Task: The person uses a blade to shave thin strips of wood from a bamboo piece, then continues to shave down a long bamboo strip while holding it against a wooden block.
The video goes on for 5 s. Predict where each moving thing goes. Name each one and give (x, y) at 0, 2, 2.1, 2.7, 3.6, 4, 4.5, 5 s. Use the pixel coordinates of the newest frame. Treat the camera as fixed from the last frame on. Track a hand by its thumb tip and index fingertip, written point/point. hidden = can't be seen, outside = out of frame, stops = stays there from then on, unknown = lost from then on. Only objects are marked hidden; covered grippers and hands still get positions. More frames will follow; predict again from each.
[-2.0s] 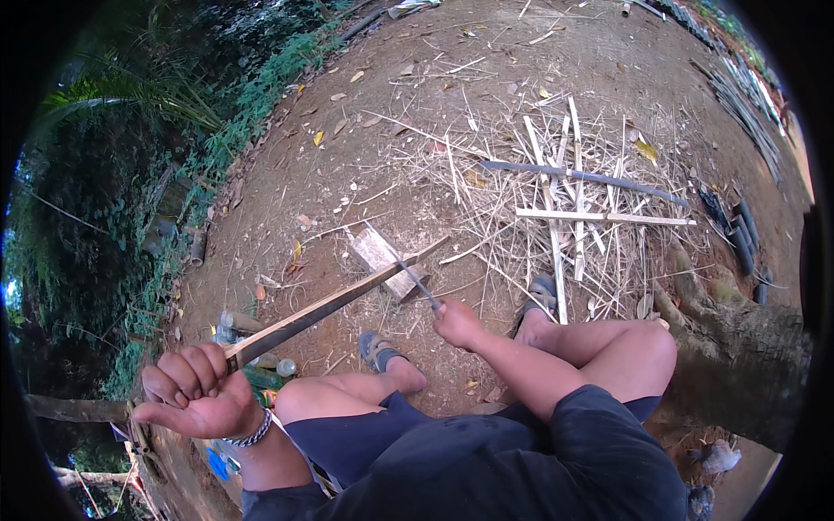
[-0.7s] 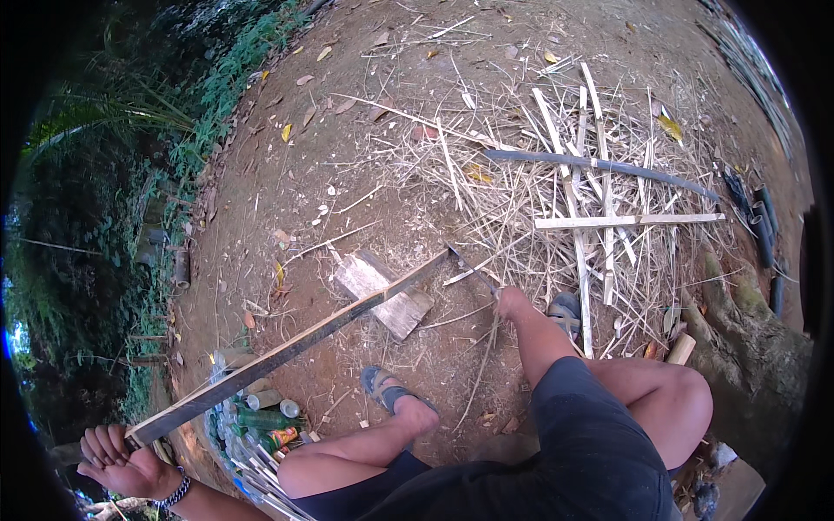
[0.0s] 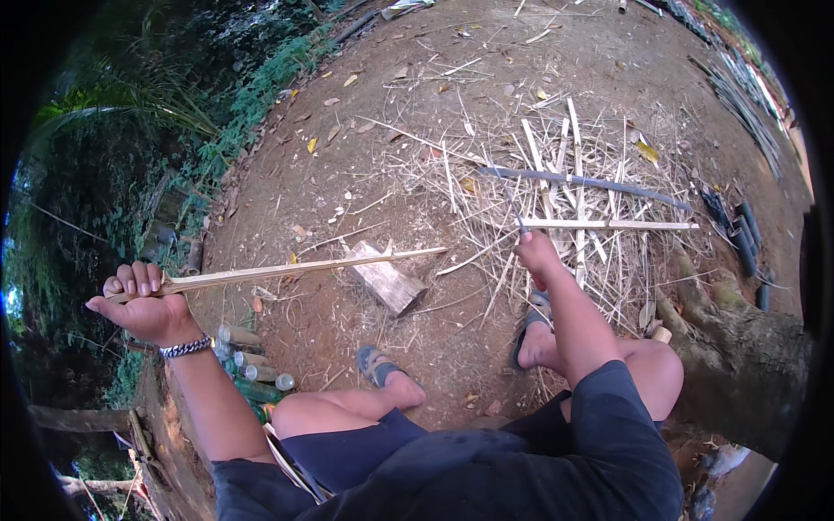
long bamboo strip: (300, 267) (341, 286) (333, 288) (327, 287) (320, 327) (327, 340) (330, 318) (335, 290)
machete with red handle: (513, 211) (452, 263) (428, 268) (459, 270) (321, 299) (380, 291) (311, 315) (401, 262)
left hand: (88, 306)/(120, 290) (114, 402)/(157, 395) (115, 406)/(156, 399) (88, 352)/(123, 361) (138, 447)/(178, 419) (155, 467)/(196, 438) (139, 458)/(179, 435) (119, 410)/(155, 401)
right hand: (517, 245)/(523, 244) (458, 296)/(460, 294) (453, 294)/(456, 292) (476, 302)/(479, 300) (383, 352)/(382, 337) (426, 339)/(427, 324) (390, 348)/(390, 334) (440, 300)/(443, 298)

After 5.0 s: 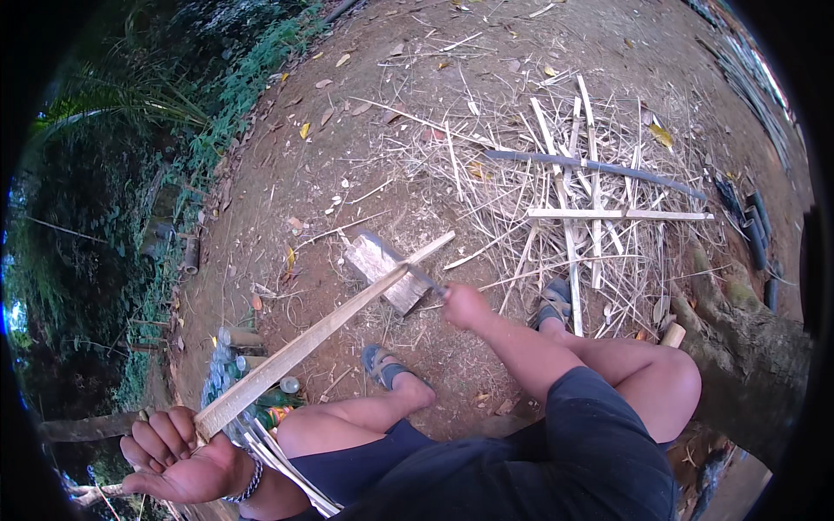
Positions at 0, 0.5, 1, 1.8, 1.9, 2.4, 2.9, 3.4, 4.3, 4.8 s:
long bamboo strip: (331, 323) (329, 302) (331, 313) (336, 313) (336, 307) (327, 298) (327, 320) (328, 322) (331, 316) (329, 314)
machete with red handle: (404, 263) (451, 253) (412, 256) (422, 257) (406, 262) (470, 258) (315, 329) (380, 280) (345, 290) (431, 258)
left hand: (126, 486)/(158, 466) (92, 437)/(126, 434) (128, 485)/(148, 462) (136, 493)/(155, 468) (120, 489)/(140, 465) (88, 415)/(122, 415) (120, 461)/(154, 455) (126, 456)/(158, 451) (116, 458)/(153, 455) (109, 453)/(146, 449)
right hand: (447, 303)/(450, 300) (472, 283)/(477, 281) (441, 304)/(448, 303) (455, 293)/(458, 290) (449, 295)/(455, 293) (478, 294)/(478, 300) (385, 348)/(383, 339) (425, 321)/(425, 311) (405, 324)/(407, 313) (451, 292)/(454, 288)

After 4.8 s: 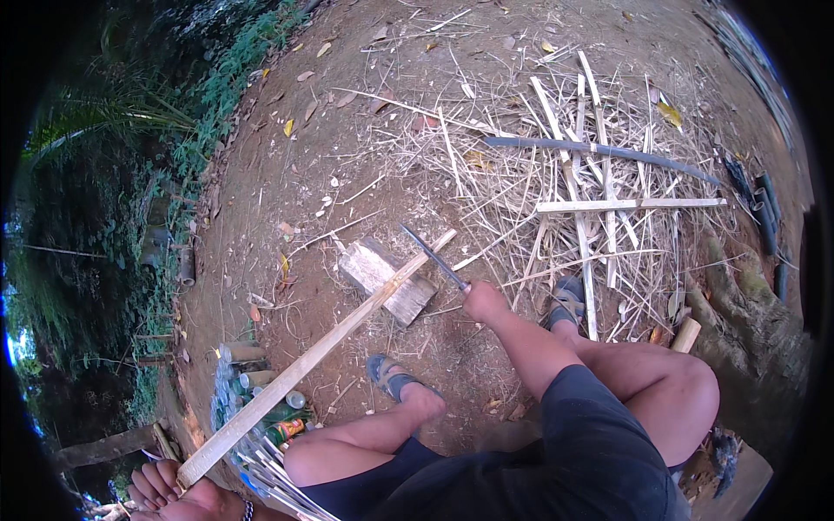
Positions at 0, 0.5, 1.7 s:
long bamboo strip: (326, 344) (329, 336) (395, 268)
machete with red handle: (437, 259) (448, 268) (613, 177)
left hand: (127, 513)/(160, 507) (117, 503)/(147, 495) (223, 417)/(237, 404)
right hand: (460, 296)/(463, 290) (482, 300)/(488, 296) (496, 214)/(511, 186)

